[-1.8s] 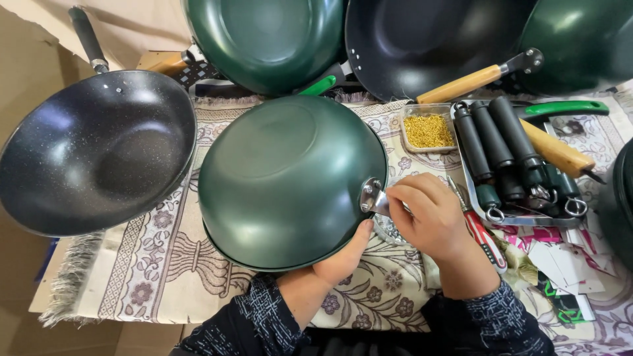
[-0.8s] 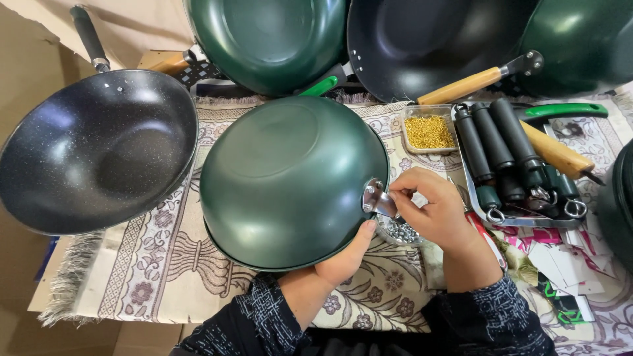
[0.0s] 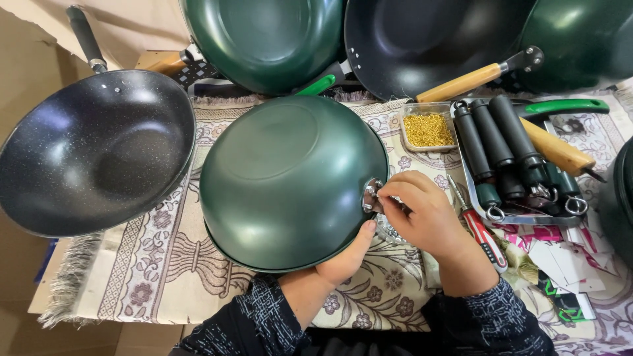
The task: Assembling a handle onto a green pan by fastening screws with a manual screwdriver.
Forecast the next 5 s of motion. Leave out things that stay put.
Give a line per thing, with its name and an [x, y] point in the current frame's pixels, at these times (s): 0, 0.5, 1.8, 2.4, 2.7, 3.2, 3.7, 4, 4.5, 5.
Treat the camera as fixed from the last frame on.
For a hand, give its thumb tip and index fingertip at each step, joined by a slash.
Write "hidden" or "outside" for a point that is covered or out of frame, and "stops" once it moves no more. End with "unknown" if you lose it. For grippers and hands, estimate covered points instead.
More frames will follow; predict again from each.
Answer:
left hand: [375, 216]/[362, 195] [376, 217]/[363, 196] [380, 207]/[370, 195] stops

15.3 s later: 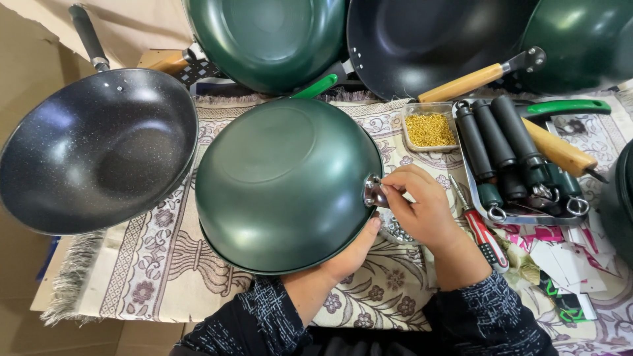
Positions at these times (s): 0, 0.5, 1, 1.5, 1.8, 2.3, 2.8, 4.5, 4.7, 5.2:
right hand: [386, 185]/[381, 183] [379, 197]/[376, 199] [376, 197]/[373, 199] [373, 202]/[371, 208] [372, 200]/[368, 204] [371, 199]/[373, 199] stops

